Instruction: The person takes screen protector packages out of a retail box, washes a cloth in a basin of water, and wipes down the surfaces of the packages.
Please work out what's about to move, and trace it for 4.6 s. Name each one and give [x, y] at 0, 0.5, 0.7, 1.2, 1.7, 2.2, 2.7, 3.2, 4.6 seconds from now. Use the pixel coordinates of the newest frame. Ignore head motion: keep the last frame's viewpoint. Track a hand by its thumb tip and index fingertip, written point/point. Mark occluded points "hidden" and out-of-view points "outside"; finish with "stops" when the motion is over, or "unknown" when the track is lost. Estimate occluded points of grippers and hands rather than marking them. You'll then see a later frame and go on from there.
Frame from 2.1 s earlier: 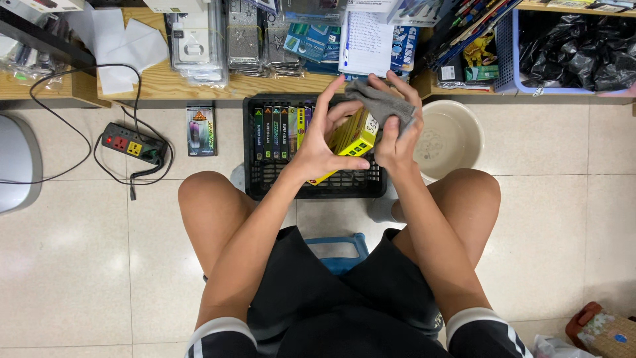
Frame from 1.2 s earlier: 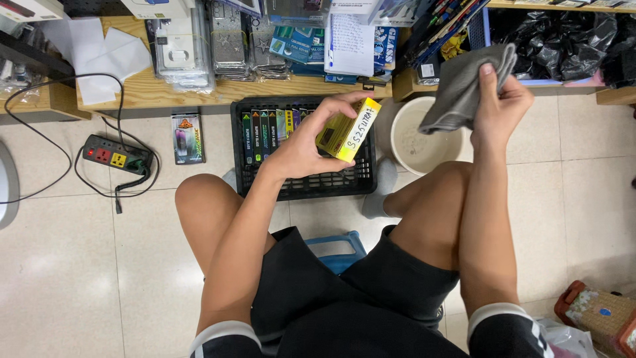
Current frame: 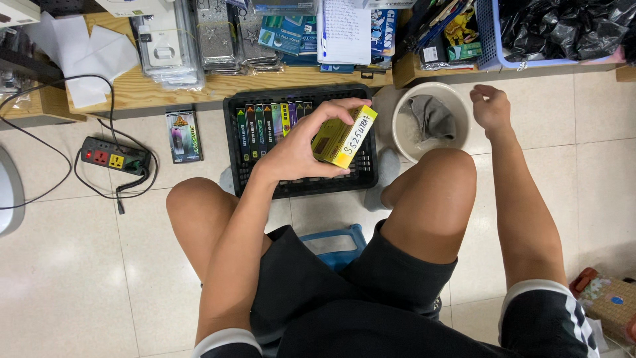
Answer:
yellow retail box: [344, 135] [312, 114] [300, 115] [306, 113] [314, 106] [317, 111] [307, 105] [304, 99] [296, 101]
left hand: [349, 172]/[350, 125] [333, 143]/[332, 77] [320, 136]/[334, 87] [321, 131]/[338, 88] [328, 128]/[329, 95] [338, 132]/[333, 90] [328, 129]/[325, 100] [335, 125]/[298, 62] [331, 128]/[343, 81]
right hand: [474, 93]/[477, 88] [332, 114]/[333, 92] [332, 115]/[331, 93] [350, 109]/[344, 86] [353, 89]/[349, 81] [347, 99]/[334, 91] [333, 118]/[328, 88] [323, 137]/[319, 91] [333, 98]/[341, 69]

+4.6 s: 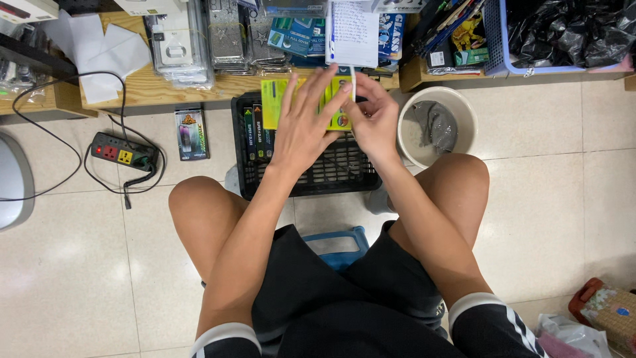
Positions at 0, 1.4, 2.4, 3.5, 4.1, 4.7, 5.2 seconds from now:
yellow retail box: [306, 103] [303, 156] [301, 169] stops
stack of white screen protector sleeves: hidden [373, 48] [297, 97] [287, 139] [225, 100] [294, 87] [345, 57]
thin yellow rubber band: hidden [373, 50] [300, 99] hidden hidden hidden hidden
left hand: [339, 131]/[353, 84] [299, 156]/[297, 153] [311, 97]/[314, 85] [303, 147]/[305, 151] [227, 97]/[266, 98] [302, 79]/[302, 82] [330, 73]/[329, 65]
right hand: [342, 101]/[352, 73] [419, 64]/[421, 49] [338, 108]/[345, 97] [378, 95]/[374, 97] [316, 88]/[311, 91] [306, 118]/[310, 120] [358, 89]/[367, 91]

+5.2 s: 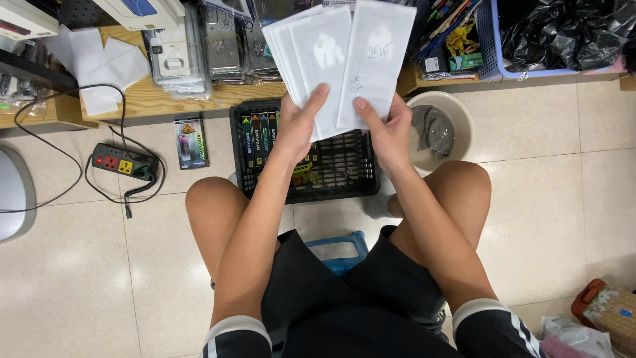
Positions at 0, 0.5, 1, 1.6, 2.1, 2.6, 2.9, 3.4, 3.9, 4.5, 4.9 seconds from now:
stack of white screen protector sleeves: [340, 68] [335, 68] [327, 61] [321, 83] [316, 92] [278, 88] [278, 89] [259, 135] stops
white sleeve with handwriting: hidden hidden hidden hidden hidden hidden hidden hidden [268, 133] [295, 105] [322, 89]
left hand: [326, 83]/[325, 75] [322, 78]/[318, 71] [286, 71]/[295, 71] [327, 93]/[283, 58] [341, 109]/[292, 56] [312, 90]/[250, 63] [313, 101]/[234, 81] [334, 131]/[296, 92] [328, 118]/[298, 84] [278, 79]/[290, 88] [317, 84]/[323, 89]
right hand: [354, 98]/[363, 99] [348, 98]/[354, 98] [358, 90]/[362, 89] [327, 119]/[339, 103] [347, 99]/[325, 97] [312, 126]/[311, 109] [307, 134]/[307, 134] [268, 150]/[274, 147] [278, 141]/[283, 141] [306, 151]/[301, 150] [328, 132]/[327, 145]

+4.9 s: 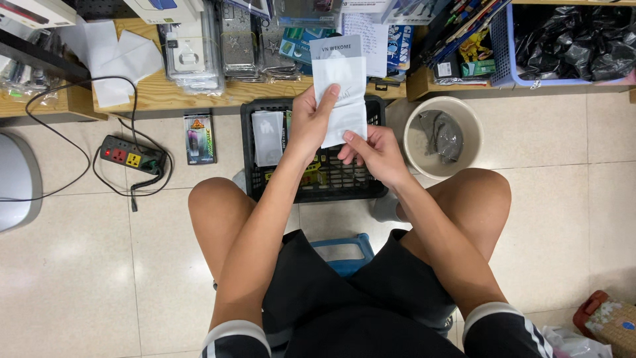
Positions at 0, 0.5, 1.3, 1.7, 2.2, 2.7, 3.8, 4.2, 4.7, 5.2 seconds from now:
white sleeve with handwriting: [340, 92] [331, 94] [345, 135] [354, 132] [351, 141] [352, 147] [352, 155] [324, 114] [329, 95] [330, 93]
black screen protector with gorilla logo: hidden hidden hidden [372, 101] [369, 104] [392, 87] [454, 65] [396, 82] [382, 88] [380, 93]
left hand: [336, 87]/[341, 92] [329, 79]/[335, 88] [362, 120]/[356, 121] [363, 117]/[351, 129] [365, 117]/[355, 128] [363, 120]/[360, 130] [367, 127]/[373, 129] [304, 86]/[304, 75] [314, 83]/[279, 57] [312, 86]/[308, 97]
right hand: [343, 134]/[341, 148] [356, 124]/[349, 126] [372, 115]/[371, 118] [383, 102]/[382, 102] [383, 104]/[381, 108] [430, 86]/[405, 69] [488, 70]/[456, 33] [424, 87]/[377, 74] [406, 94]/[360, 83] [405, 98]/[361, 90]

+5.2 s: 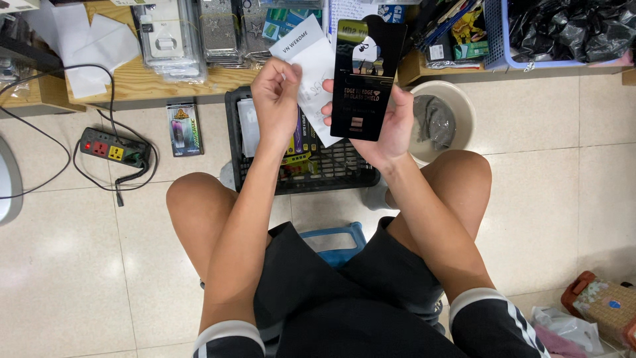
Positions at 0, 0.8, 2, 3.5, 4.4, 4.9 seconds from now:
white sleeve with handwriting: [313, 80] [305, 70] [298, 57] [323, 104] [333, 120] [344, 139]
black screen protector with gorilla logo: [366, 80] [338, 73] [328, 88] [426, 64] [411, 63] [438, 57]
left hand: [295, 73]/[290, 84] [298, 66]/[304, 58] [306, 65]/[309, 48] [315, 76]/[316, 72] [333, 86]/[325, 109] [358, 114]/[359, 122]
right hand: [391, 85]/[345, 77] [327, 103]/[366, 61] [361, 91]/[355, 78] [464, 58]/[416, 51] [458, 51]/[396, 42] [492, 48]/[426, 33]

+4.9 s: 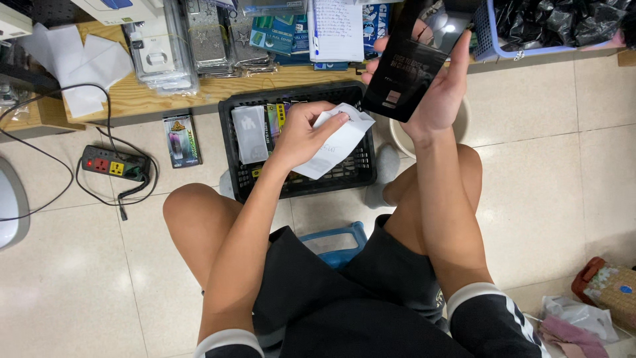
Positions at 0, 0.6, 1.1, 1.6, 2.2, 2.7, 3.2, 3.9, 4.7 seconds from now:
white sleeve with handwriting: [333, 141] [335, 142] [344, 141] [346, 147] [346, 148] [342, 151] [326, 144] [319, 137] [298, 92]
black screen protector with gorilla logo: [415, 55] [402, 62] [390, 64] [395, 62] [394, 69] [367, 91] [341, 92] hidden hidden
left hand: [345, 116]/[346, 123] [348, 122]/[343, 134] [354, 119]/[339, 136] [355, 124]/[346, 138] [354, 124]/[340, 140] [349, 117]/[351, 129] [333, 103]/[330, 120] [327, 97]/[320, 79] [279, 80]/[264, 66]
right hand: [466, 42]/[402, 33] [441, 49]/[381, 49] [423, 54]/[383, 33] [435, 54]/[386, 35] [451, 44]/[385, 25] [406, 52]/[355, 61] [368, 83]/[338, 82] [325, 121]/[332, 100] [315, 109]/[316, 107]

